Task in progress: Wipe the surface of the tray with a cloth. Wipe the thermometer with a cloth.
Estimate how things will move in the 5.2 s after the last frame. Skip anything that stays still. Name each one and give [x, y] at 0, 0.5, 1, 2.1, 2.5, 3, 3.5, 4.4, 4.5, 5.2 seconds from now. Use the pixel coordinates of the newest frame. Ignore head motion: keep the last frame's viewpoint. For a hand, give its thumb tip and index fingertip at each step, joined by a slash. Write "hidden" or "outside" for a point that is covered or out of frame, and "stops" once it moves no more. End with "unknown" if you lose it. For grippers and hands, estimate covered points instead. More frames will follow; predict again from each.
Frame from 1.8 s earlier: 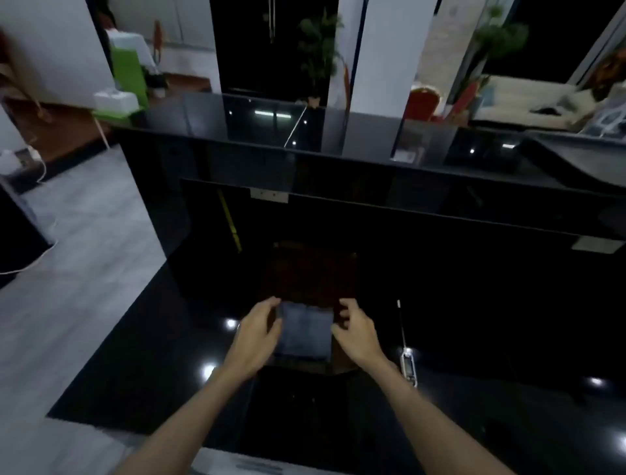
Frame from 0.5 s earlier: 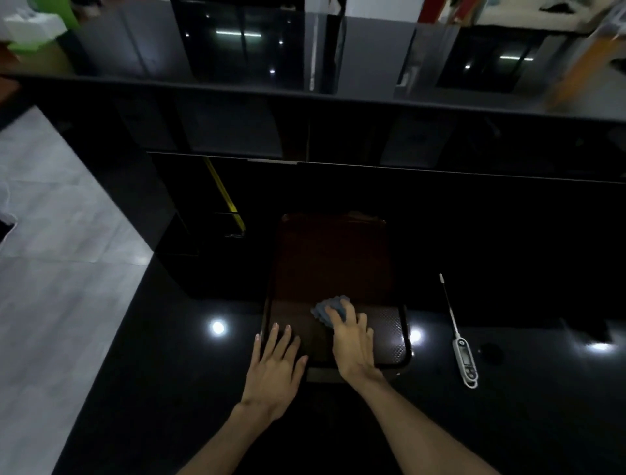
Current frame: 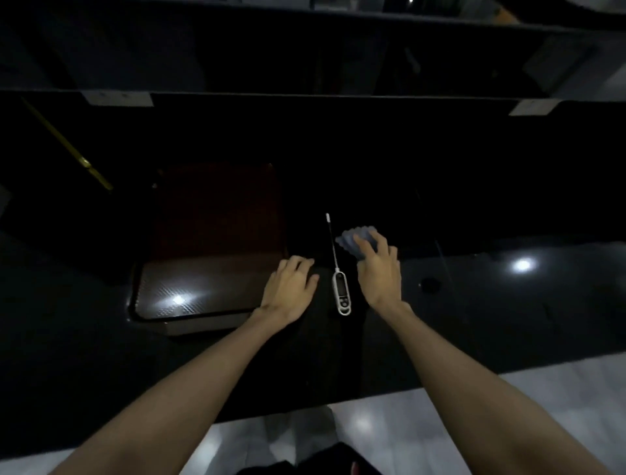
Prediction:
gray-blue cloth: [356, 241] [374, 248] [383, 253] [391, 216] [377, 259] [365, 251] [362, 261] [365, 199] [363, 219] [351, 258]
white digital probe thermometer: [339, 284] [341, 285] [354, 291] [351, 209] [343, 193] [336, 192] [329, 191] [349, 189] [342, 184] [331, 189]
left hand: [316, 274]/[311, 259] [343, 261]/[339, 270] [353, 265]/[350, 273] [350, 163]/[344, 177] [340, 147]/[338, 158] [334, 147]/[335, 158] [326, 146]/[329, 155] [347, 152]/[353, 165] [338, 147]/[343, 158] [342, 141]/[335, 155]
right hand: [367, 264]/[360, 236] [385, 269]/[376, 244] [391, 273]/[384, 247] [393, 238]/[362, 195] [388, 274]/[356, 237] [372, 271]/[342, 233] [368, 282]/[336, 247] [362, 226]/[343, 173] [364, 243]/[339, 196] [359, 276]/[327, 245]

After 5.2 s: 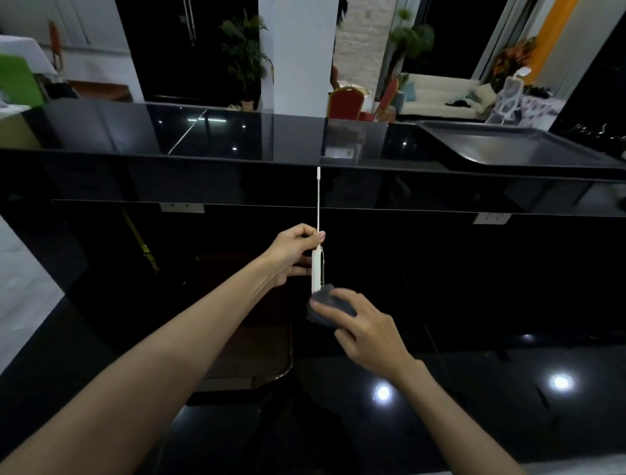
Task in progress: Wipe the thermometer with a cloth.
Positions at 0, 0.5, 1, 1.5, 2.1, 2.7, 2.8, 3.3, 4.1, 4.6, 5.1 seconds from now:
gray-blue cloth: [330, 306] [333, 298] [335, 311] [334, 313] [331, 289] [323, 271] [323, 287] [324, 282] [328, 284] [335, 278] [352, 247]
white digital probe thermometer: [318, 261] [323, 263] [316, 265] [320, 269] [318, 266] [317, 265] [315, 265] [319, 260] [314, 266] [308, 295] [306, 328]
left hand: [326, 232]/[322, 241] [327, 237]/[323, 246] [320, 235]/[316, 241] [325, 240]/[320, 248] [325, 238]/[314, 247] [323, 239]/[315, 249] [319, 238]/[310, 248] [331, 243]/[320, 253] [321, 242]/[309, 252] [323, 263]/[310, 271] [338, 301]/[323, 307]
right hand: [339, 326]/[315, 300] [340, 319]/[320, 300] [345, 326]/[323, 309] [346, 328]/[323, 313] [344, 305]/[322, 289] [330, 293]/[314, 263] [333, 307]/[315, 280] [334, 304]/[316, 278] [341, 297]/[323, 281] [357, 291]/[335, 268] [361, 273]/[346, 251]

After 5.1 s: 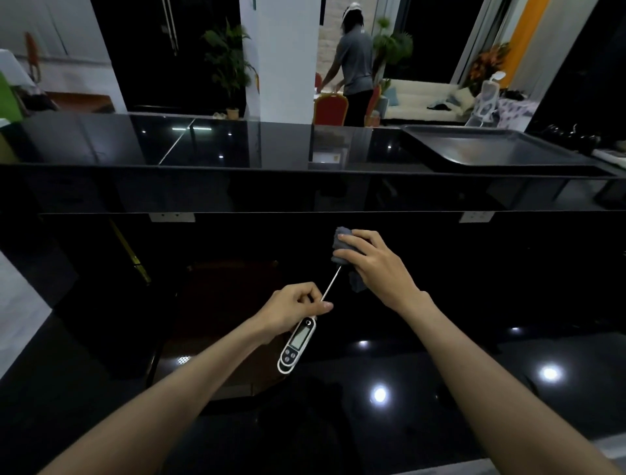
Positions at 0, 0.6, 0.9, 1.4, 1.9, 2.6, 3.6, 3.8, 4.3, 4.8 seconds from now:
gray-blue cloth: [345, 250] [359, 258] [325, 291] [317, 302] [325, 301] [334, 278] [333, 251] [324, 268] [319, 270] [323, 258]
white digital probe thermometer: [303, 331] [315, 321] [309, 320] [303, 327] [311, 322] [310, 320] [324, 326] [318, 318] [314, 305] [321, 317]
left hand: [334, 303]/[319, 309] [312, 323]/[326, 317] [306, 323]/[317, 313] [310, 330]/[311, 309] [318, 332]/[316, 306] [310, 328]/[318, 314] [322, 330]/[334, 317] [318, 323]/[328, 315] [313, 311]/[324, 304] [317, 321]/[327, 314]
right hand: [354, 274]/[339, 254] [361, 278]/[351, 256] [343, 299]/[322, 287] [332, 313]/[311, 302] [339, 320]/[318, 300] [357, 297]/[335, 276] [344, 261]/[341, 231] [331, 276]/[328, 245] [331, 293]/[313, 270] [335, 274]/[318, 263]

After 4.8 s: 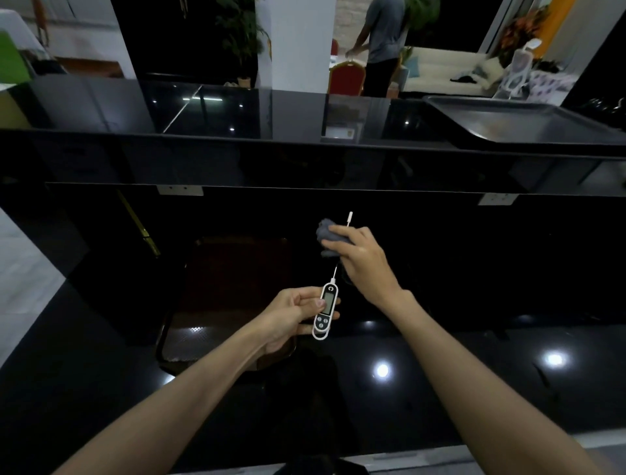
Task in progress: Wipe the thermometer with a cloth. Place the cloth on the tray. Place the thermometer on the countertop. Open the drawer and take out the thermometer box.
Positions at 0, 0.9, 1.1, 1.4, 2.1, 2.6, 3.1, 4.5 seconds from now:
gray-blue cloth: [333, 238] [244, 315] [226, 322] [216, 320] [233, 330] stops
white digital probe thermometer: [329, 299] [216, 344] [192, 347] [186, 350] [287, 348] [339, 373] [340, 367] [340, 367]
left hand: [325, 302]/[335, 295] [211, 349]/[221, 342] [184, 352]/[195, 345] [179, 353]/[189, 346] [280, 354]/[285, 347] [343, 378]/[339, 374] [318, 381]/[316, 376] [117, 413]/[124, 388]
right hand: [345, 255]/[328, 243] [255, 317]/[235, 312] [234, 325]/[216, 318] [201, 341]/[211, 314] [328, 349]/[324, 319] [380, 386]/[366, 359] [363, 392]/[352, 366] outside

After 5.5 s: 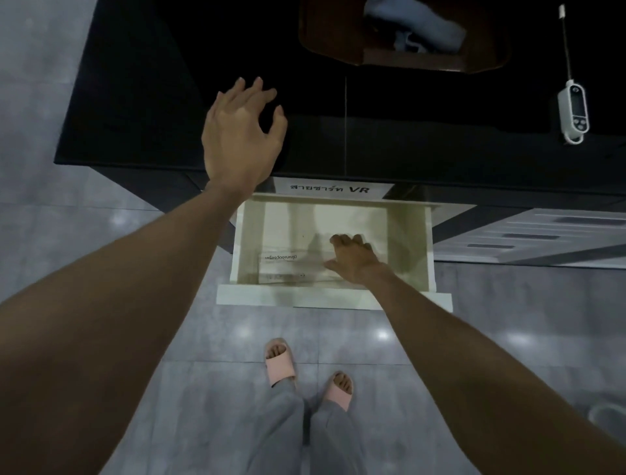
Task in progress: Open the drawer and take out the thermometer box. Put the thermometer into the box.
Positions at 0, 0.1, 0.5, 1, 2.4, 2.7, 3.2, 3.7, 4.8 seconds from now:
white digital probe thermometer: [573, 100] [573, 100] [573, 100] [573, 100] [573, 100] [571, 96] [497, 82] [427, 101] [297, 66]
white thermometer box card: [313, 266] [312, 267] [316, 260] [402, 131] [365, 125] [365, 125] [365, 125] [365, 125] [470, 129]
clear plastic thermometer box cover: [313, 266] [312, 267] [316, 258] [395, 84] [434, 43] [450, 63] [441, 42] [401, 31] [254, 17]
left hand: [275, 105]/[267, 84] [275, 105]/[266, 84] [278, 107]/[270, 93] [242, 59]/[233, 52] [447, 15]/[444, 15] [456, 71]/[470, 70] [453, 15]/[449, 53] outside/[399, 11] [291, 18]/[262, 10]
right hand: [328, 262]/[335, 242] [324, 263]/[335, 242] [339, 252]/[333, 250] [441, 120]/[433, 118] [579, 49]/[590, 43] [583, 91]/[604, 103] [506, 89]/[518, 46] outside [462, 91]/[463, 129]

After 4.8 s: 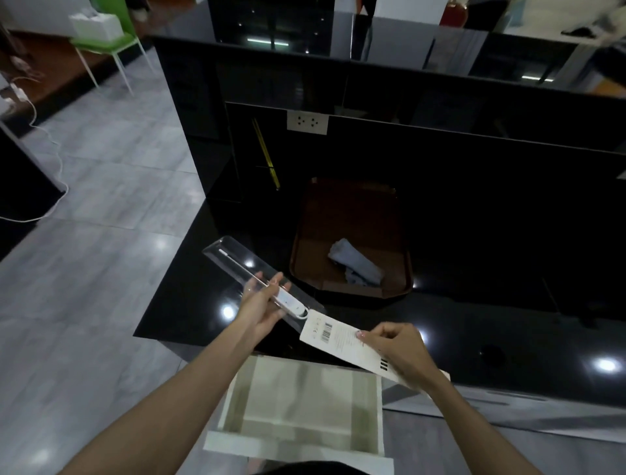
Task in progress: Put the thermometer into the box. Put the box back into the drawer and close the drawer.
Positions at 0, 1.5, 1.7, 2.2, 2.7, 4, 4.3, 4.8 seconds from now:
white digital probe thermometer: [283, 297] [242, 268] [245, 263] [282, 282] [321, 302] [319, 423] [315, 432] [308, 438]
white thermometer box card: [367, 351] [315, 310] [304, 302] [299, 301] [302, 292] [298, 413] [294, 423] [290, 434]
clear plastic thermometer box cover: [262, 283] [274, 290] [282, 287] [297, 303] [302, 292] [298, 413] [294, 423] [290, 434]
left hand: [280, 286]/[268, 273] [312, 301]/[300, 287] [323, 303]/[311, 291] [334, 301]/[331, 298] [295, 289]/[299, 283] [294, 337]/[299, 318] [293, 336]/[297, 317] [295, 342]/[295, 317]
right hand: [358, 334]/[366, 347] [349, 356]/[367, 290] [331, 347]/[355, 280] [345, 326]/[342, 283] [350, 324]/[344, 313] [322, 408]/[317, 404] [317, 419]/[313, 415] [296, 457]/[292, 432]

